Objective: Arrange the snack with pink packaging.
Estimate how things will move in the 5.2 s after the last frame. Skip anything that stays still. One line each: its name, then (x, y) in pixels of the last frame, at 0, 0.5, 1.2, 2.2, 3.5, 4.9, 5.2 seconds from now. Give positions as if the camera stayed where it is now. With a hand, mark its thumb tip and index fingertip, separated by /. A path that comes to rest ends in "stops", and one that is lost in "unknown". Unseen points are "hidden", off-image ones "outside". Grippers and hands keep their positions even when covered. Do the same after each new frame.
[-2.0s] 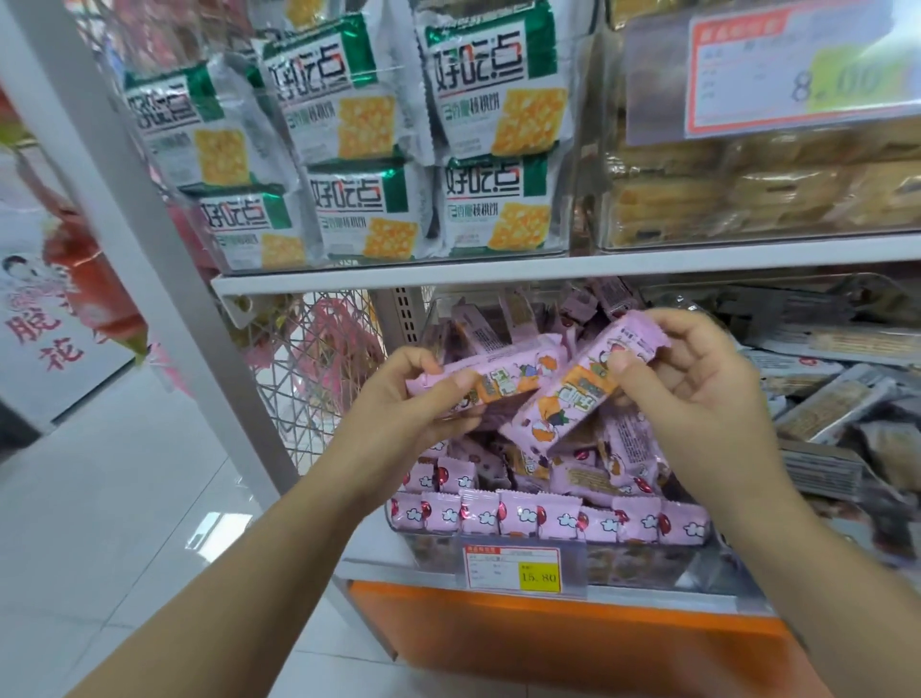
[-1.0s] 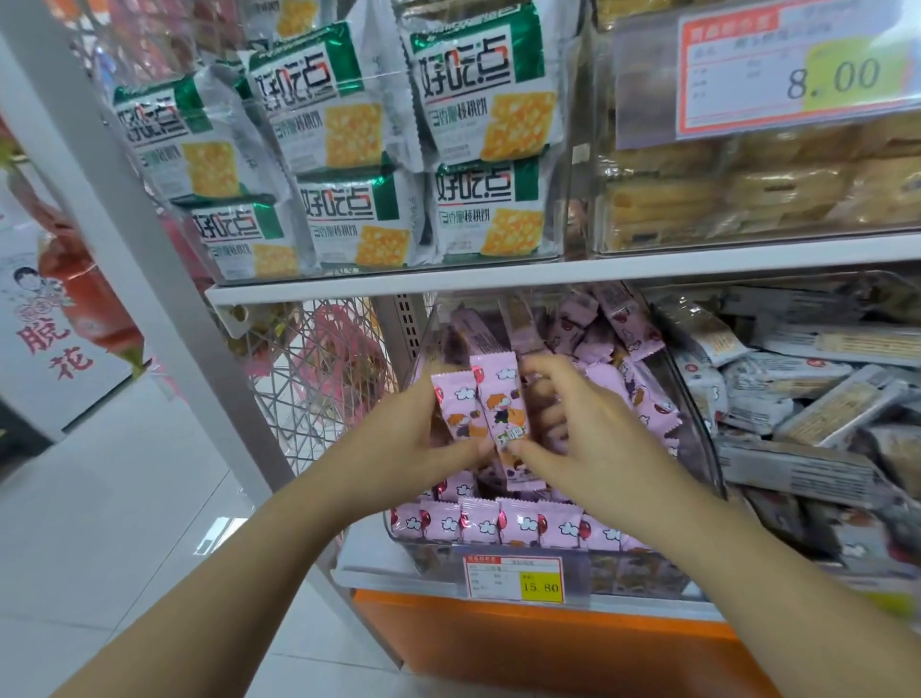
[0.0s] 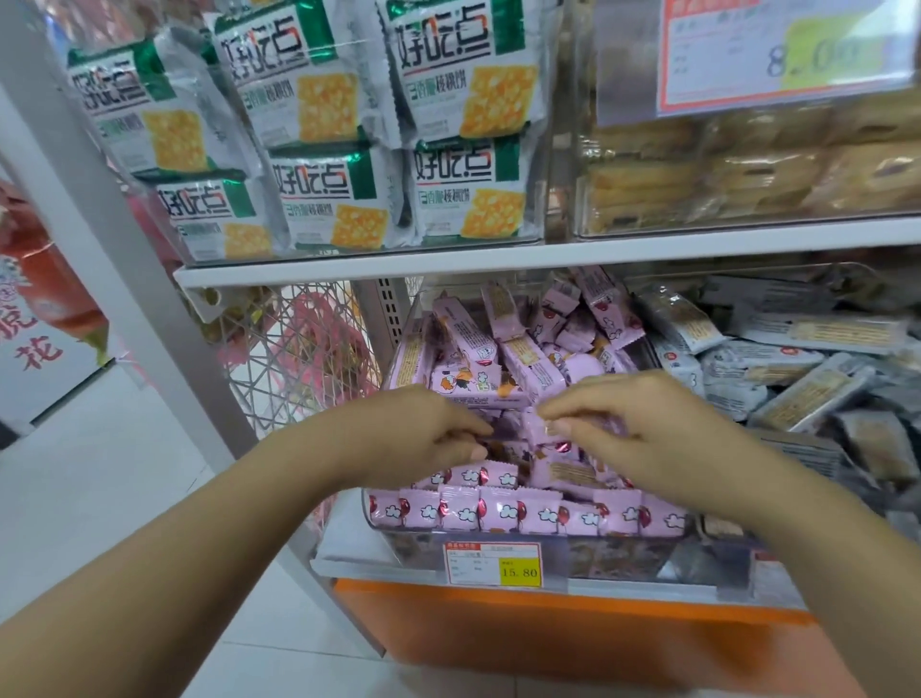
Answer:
pink snack packet: (499, 476) (499, 476) (499, 476) hidden hidden (538, 458) (543, 446)
pink snack packet with clear back: hidden hidden (503, 396) (574, 420) stops
pink snack packet: hidden hidden (616, 391) (633, 387) (657, 389) (658, 384) (667, 383)
left hand: (488, 442)/(501, 427) (563, 478)/(551, 448) (447, 356)/(483, 363) (518, 436)/(532, 429) (554, 466)/(582, 468) (530, 425)/(521, 441) (533, 413)/(522, 430)
right hand: (550, 421)/(521, 416) (600, 431)/(566, 418) (598, 414)/(590, 388) (622, 399)/(608, 374) (659, 397)/(634, 372) (666, 392)/(634, 364) (665, 391)/(638, 363)

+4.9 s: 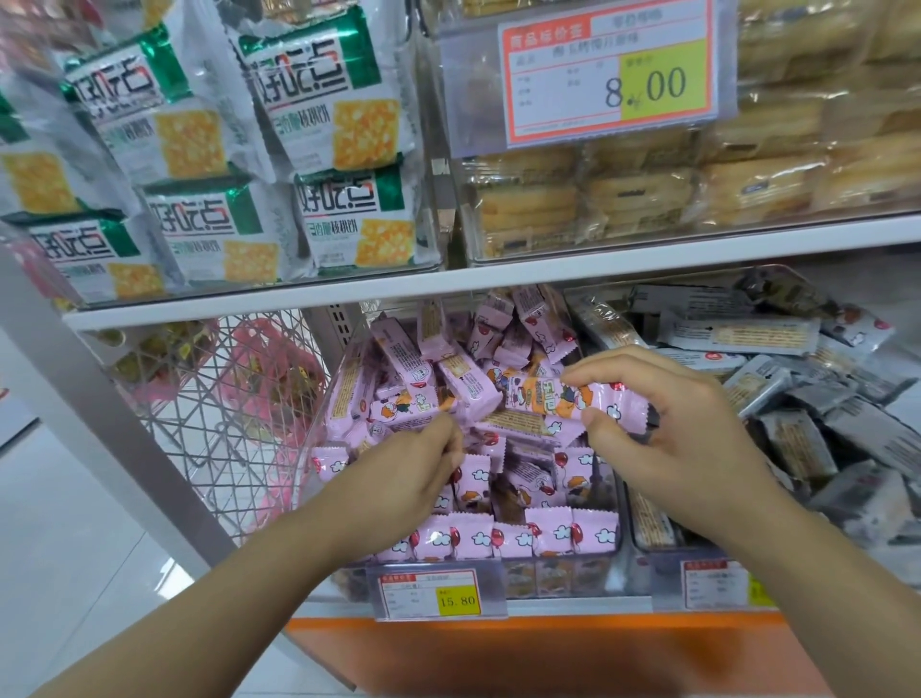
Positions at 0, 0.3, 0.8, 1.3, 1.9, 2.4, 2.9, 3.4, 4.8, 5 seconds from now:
pink snack packet: (576, 400) (585, 399) (584, 402) (583, 407) (461, 429) (389, 450) (393, 456) (399, 457) stops
left hand: (465, 446)/(456, 463) (458, 437)/(450, 454) (483, 465)/(496, 473) (478, 485)/(485, 485) (429, 473)/(434, 404) (365, 489)/(369, 424) (369, 487)/(374, 425) (377, 486)/(382, 428) stops
right hand: (585, 408)/(553, 382) (584, 407)/(556, 381) (586, 407)/(558, 382) (591, 410)/(561, 387) (505, 432)/(506, 363) (481, 609)/(490, 507) (488, 616)/(493, 496) (503, 591)/(491, 477) (492, 592)/(454, 471) (487, 576)/(441, 462)

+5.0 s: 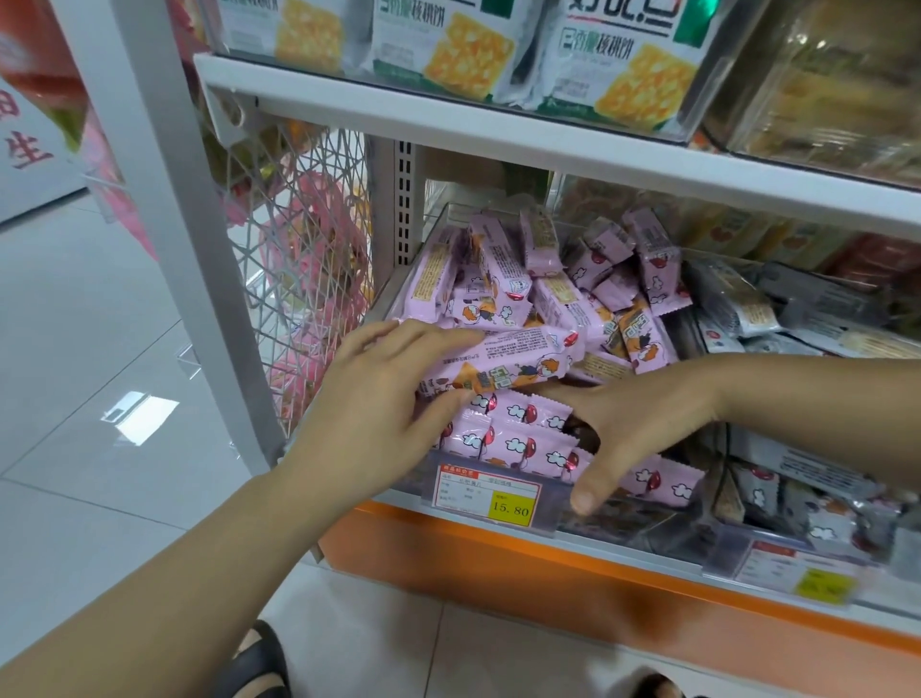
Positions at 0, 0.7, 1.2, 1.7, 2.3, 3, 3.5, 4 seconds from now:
pink snack packet: (502, 361) (503, 362) (495, 360) (499, 358) (499, 360) (623, 337) (881, 358) (901, 370)
pink snack packet: hidden hidden hidden (599, 403) (583, 427) hidden hidden hidden
left hand: (472, 386)/(480, 329) (475, 382)/(479, 331) (474, 381)/(478, 330) (471, 381)/(478, 329) (469, 384)/(480, 328) (571, 372)/(589, 302) (667, 406)/(680, 406) (632, 386)/(626, 384)
right hand: (560, 500)/(509, 380) (549, 504)/(520, 420) (555, 474)/(557, 427) (583, 410)/(565, 393) (568, 428)/(551, 406) (711, 393)/(661, 310) (906, 340)/(912, 325) (901, 354)/outside

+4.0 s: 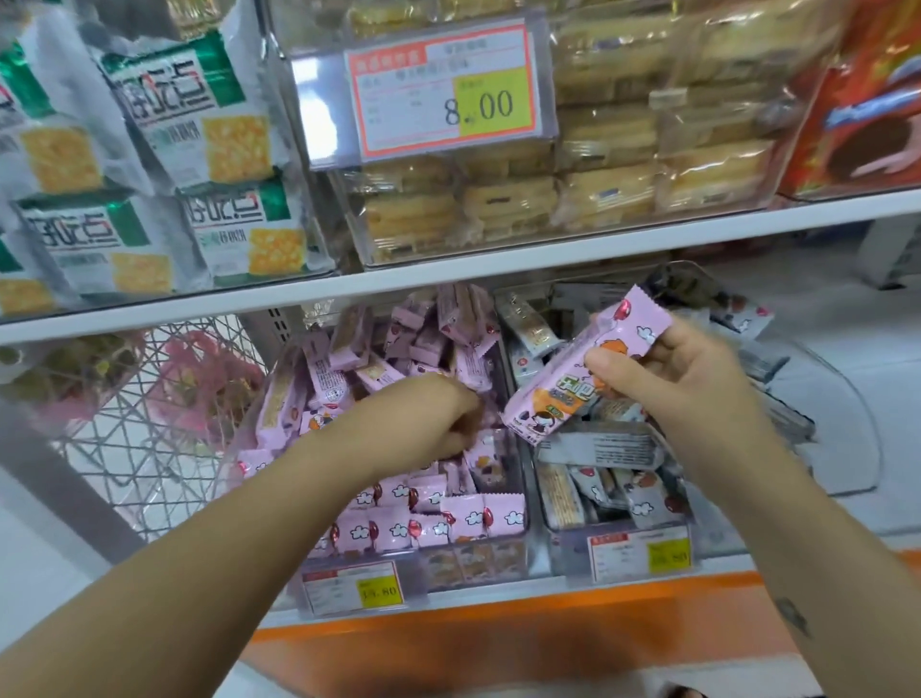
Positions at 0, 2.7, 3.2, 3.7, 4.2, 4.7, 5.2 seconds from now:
pink snack packet: (584, 366) (579, 389) (579, 392) (583, 392) (574, 398) (505, 396) (468, 455)
right hand: (581, 352)/(588, 334) (579, 379)/(565, 350) (575, 381)/(565, 352) (578, 380)/(567, 355) (571, 389)/(556, 361) (495, 405)/(509, 357) (450, 477)/(457, 422)

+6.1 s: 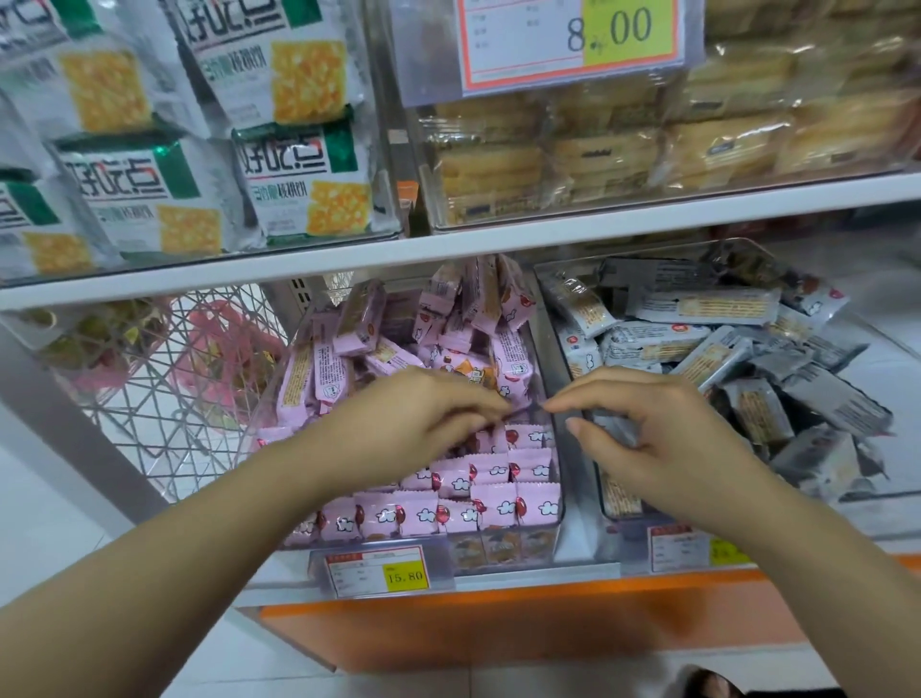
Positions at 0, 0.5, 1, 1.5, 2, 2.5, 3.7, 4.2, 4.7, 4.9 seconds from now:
pink snack packet: hidden hidden (455, 372) (503, 373) (498, 376) (472, 395) (383, 391) (433, 417) (493, 437) (493, 437)
left hand: (484, 415)/(516, 404) (502, 434)/(518, 407) (419, 344)/(408, 351) (488, 344)/(477, 348) (502, 363)/(528, 349) (460, 388)/(473, 376) (371, 361)/(375, 358) (433, 391)/(437, 391) (493, 429)/(480, 435) (467, 418)/(484, 423)
right hand: (566, 422)/(535, 410) (564, 425)/(535, 410) (560, 423)/(536, 412) (561, 426)/(536, 414) (560, 426)/(538, 416) (558, 427)/(539, 415) (476, 410)/(452, 420) (486, 389)/(470, 401) (527, 408)/(485, 397) (522, 421)/(485, 407)

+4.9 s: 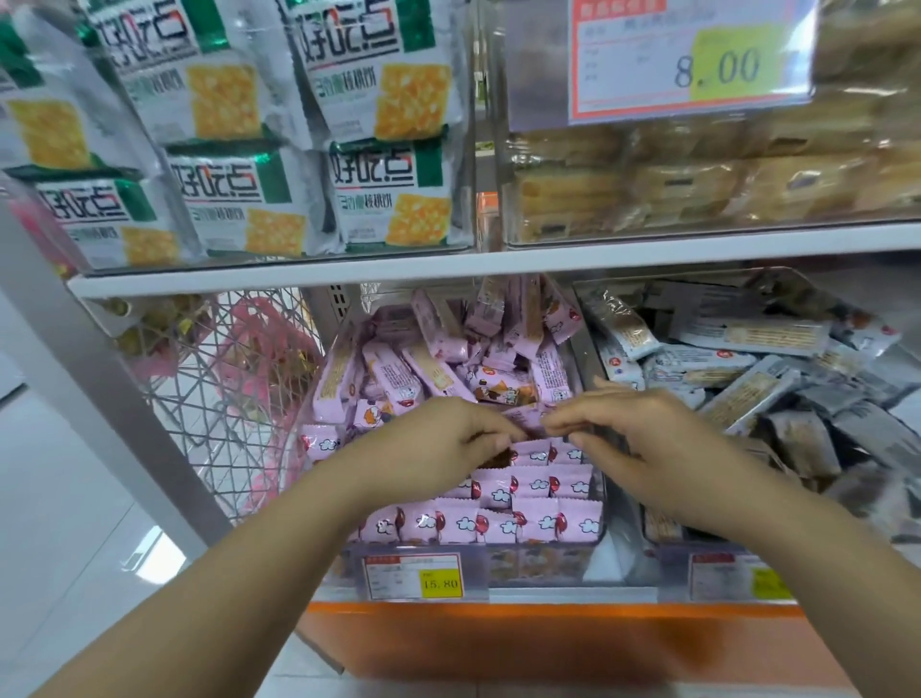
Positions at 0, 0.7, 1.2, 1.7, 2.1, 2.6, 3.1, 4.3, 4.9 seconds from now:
pink snack packet: (439, 374) (439, 374) (474, 367) (487, 371) (435, 411) (494, 432) (497, 459) hidden hidden
pink snack packet with clear back: hidden hidden hidden hidden hidden hidden hidden (412, 432) (418, 384)
left hand: (508, 430)/(522, 436) (367, 444)/(389, 424) (373, 437)/(392, 410) (410, 397)/(391, 333) (422, 399)/(418, 362) (510, 441)/(510, 400) (495, 447)/(471, 471) (405, 392)/(400, 403) (351, 351)/(353, 374)
right hand: (564, 437)/(527, 421) (454, 436)/(422, 421) (468, 370)/(471, 343) (510, 379)/(535, 352) (539, 383)/(541, 351) (562, 400)/(557, 384) (555, 417)/(553, 404) (461, 414)/(439, 397) (431, 421)/(421, 399)

